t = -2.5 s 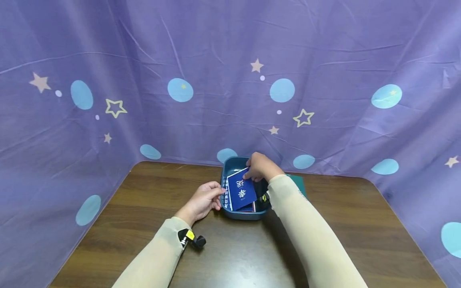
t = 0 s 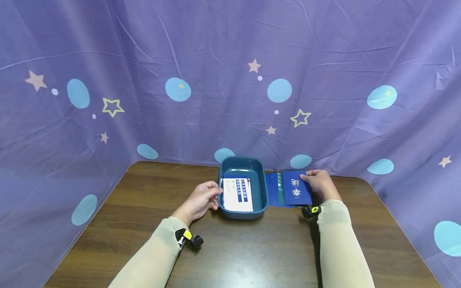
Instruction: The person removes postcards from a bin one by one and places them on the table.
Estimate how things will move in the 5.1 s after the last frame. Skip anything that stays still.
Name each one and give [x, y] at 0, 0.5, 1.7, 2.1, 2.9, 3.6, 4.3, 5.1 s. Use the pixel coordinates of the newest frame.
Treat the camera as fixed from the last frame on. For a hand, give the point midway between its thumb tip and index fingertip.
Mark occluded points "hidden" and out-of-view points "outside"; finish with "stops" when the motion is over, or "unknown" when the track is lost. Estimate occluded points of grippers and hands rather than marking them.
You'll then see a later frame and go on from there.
white postcard with blue text bars: [238, 194] [238, 194] [238, 194] [238, 194] [236, 195] [243, 183] [275, 172] [302, 182]
right hand: [297, 177] [296, 182] [263, 170] [241, 172] [232, 183] [238, 170] [271, 162] [302, 174]

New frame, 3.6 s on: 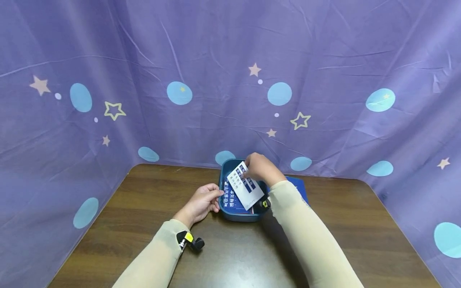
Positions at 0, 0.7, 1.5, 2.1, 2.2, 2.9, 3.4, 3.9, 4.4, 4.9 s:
white postcard with blue text bars: [245, 186] [276, 174] [302, 184] [301, 193] [300, 193] [290, 192] stops
blue postcard with two lines of text: [233, 199] [233, 199] [233, 199] [233, 199] [233, 199] [233, 199] [233, 199] [233, 199] [235, 196] [239, 188]
right hand: [239, 172] [272, 164] [302, 176] [300, 188] [299, 188] [287, 173] [263, 170] [238, 171] [235, 185] [238, 171]

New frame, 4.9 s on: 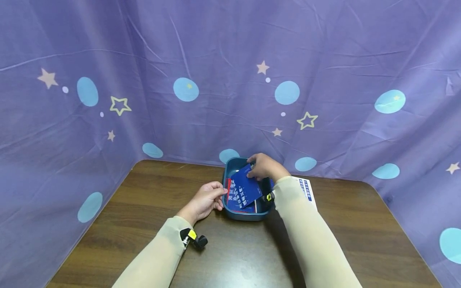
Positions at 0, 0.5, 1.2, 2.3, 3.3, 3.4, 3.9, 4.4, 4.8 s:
blue postcard with two lines of text: [244, 187] [267, 176] [307, 179] [309, 193] [314, 194] stops
blue postcard with four lines of text: [241, 206] [241, 206] [241, 206] [241, 206] [241, 206] [241, 206] [241, 206] [241, 206] [243, 195]
right hand: [243, 170] [265, 167] [306, 172] [308, 188] [291, 170] [287, 167] [254, 164] [235, 172] [237, 184]

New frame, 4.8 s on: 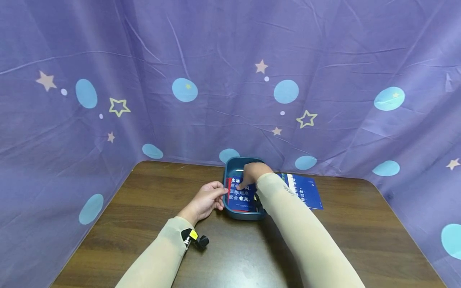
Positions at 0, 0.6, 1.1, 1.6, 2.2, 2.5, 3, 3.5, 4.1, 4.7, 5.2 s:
blue postcard with four lines of text: [243, 194] [244, 189] [257, 179] [281, 171] [314, 176] [319, 182] [316, 188] [315, 192] stops
right hand: [237, 184] [238, 174] [255, 163] [279, 162] [311, 165] [314, 172] [313, 181] [311, 187] [305, 179] [277, 168] [249, 173]

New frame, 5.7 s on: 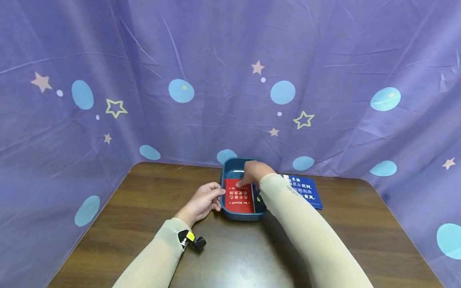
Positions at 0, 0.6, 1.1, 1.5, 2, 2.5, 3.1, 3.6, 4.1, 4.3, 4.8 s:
red 'Be Myself, Love Life' postcard: [239, 195] [241, 195] [245, 181] [262, 171] [289, 173] [307, 176] [314, 186] [311, 192] stops
right hand: [237, 183] [238, 183] [243, 171] [261, 162] [289, 166] [307, 169] [314, 180] [310, 187] [310, 189] [310, 186] [289, 170]

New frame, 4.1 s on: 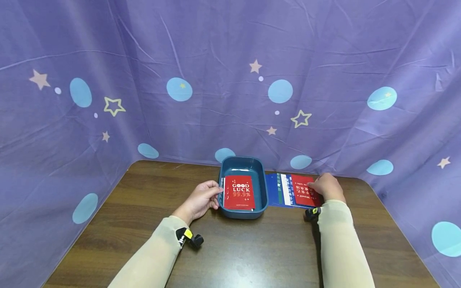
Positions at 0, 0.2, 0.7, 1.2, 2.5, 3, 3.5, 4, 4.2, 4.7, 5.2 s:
red 'Good Luck' postcard: [239, 193] [239, 193] [239, 193] [239, 193] [237, 193] [243, 184] [257, 177] [282, 170] [294, 171] [316, 182] [307, 189]
right hand: [307, 188] [307, 185] [286, 169] [265, 169] [232, 181] [238, 167] [256, 166] [283, 162] [295, 164] [316, 174] [310, 184]

